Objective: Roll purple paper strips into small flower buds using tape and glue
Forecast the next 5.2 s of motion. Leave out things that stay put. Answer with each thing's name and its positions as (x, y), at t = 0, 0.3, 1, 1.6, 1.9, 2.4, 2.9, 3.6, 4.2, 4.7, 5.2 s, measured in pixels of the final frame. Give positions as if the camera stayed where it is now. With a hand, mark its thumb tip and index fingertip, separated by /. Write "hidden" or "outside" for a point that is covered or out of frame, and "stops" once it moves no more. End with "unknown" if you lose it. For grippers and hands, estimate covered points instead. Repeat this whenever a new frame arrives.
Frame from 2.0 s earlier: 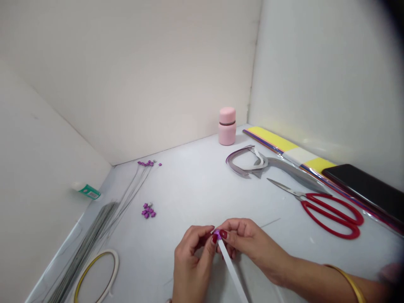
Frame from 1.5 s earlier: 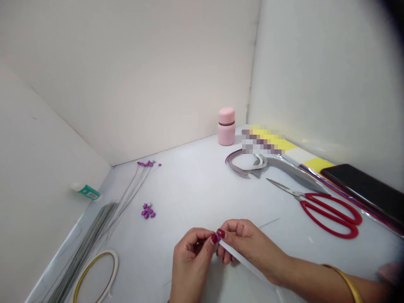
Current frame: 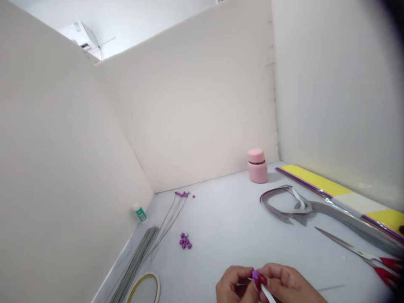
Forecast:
purple paper strip flower bud: hidden (254, 275) (232, 258) (234, 261) (235, 261) (239, 263) (239, 266) (237, 265) (237, 266) (238, 266) (238, 263)

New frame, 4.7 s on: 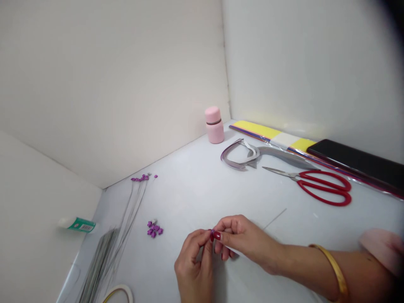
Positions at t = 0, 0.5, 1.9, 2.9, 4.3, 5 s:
left hand: (209, 240)/(213, 236) (209, 235)/(211, 230) (213, 240)/(215, 233) (209, 234)/(210, 227) (209, 235)/(211, 233) (211, 241)/(214, 234)

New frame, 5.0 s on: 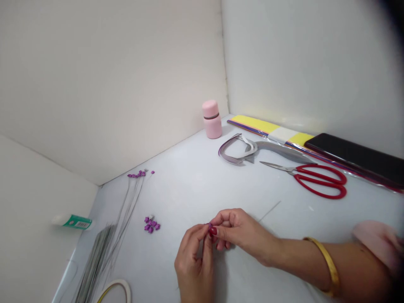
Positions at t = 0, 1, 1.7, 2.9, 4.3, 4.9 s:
right hand: (209, 229)/(211, 231) (210, 226)/(215, 235) (211, 225)/(215, 236) (211, 227)/(211, 233) (212, 221)/(214, 236) (213, 225)/(215, 234)

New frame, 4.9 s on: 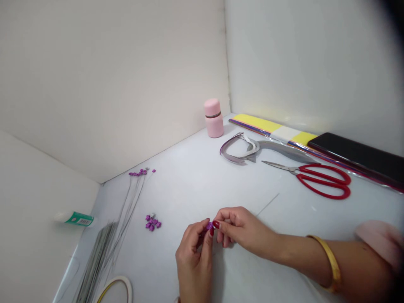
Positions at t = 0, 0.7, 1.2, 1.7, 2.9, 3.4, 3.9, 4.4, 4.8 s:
left hand: (210, 232)/(211, 223) (208, 233)/(209, 223) (208, 232)/(211, 225) (210, 233)/(211, 227) (206, 227)/(212, 221) (211, 227)/(220, 227) (208, 227)/(208, 221) (212, 228)/(210, 219) (213, 228)/(215, 224)
right hand: (213, 224)/(216, 232) (213, 224)/(217, 233) (212, 225)/(215, 234) (212, 225)/(216, 234) (212, 225)/(215, 232) (212, 225)/(216, 233) (213, 227)/(214, 225) (214, 228)/(213, 223) (215, 227)/(210, 225)

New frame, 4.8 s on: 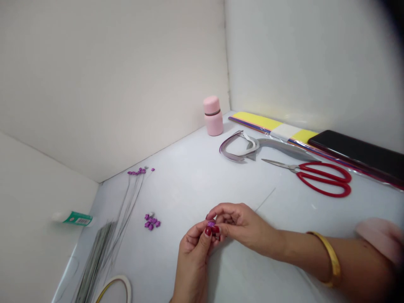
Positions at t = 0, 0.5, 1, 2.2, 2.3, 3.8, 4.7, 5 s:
left hand: (213, 227)/(214, 223) (207, 225)/(208, 220) (207, 226)/(208, 221) (207, 226)/(211, 223) (207, 226)/(211, 223) (210, 228)/(211, 224) (208, 227)/(211, 225) (205, 226)/(206, 222)

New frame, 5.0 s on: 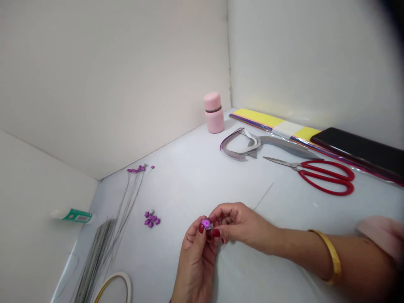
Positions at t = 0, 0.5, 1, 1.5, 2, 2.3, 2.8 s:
left hand: (205, 223)/(205, 219) (207, 223)/(209, 221) (211, 225)/(213, 223) (205, 225)/(209, 224) (214, 228)/(216, 225) (210, 227)/(211, 222) (209, 226)/(207, 217)

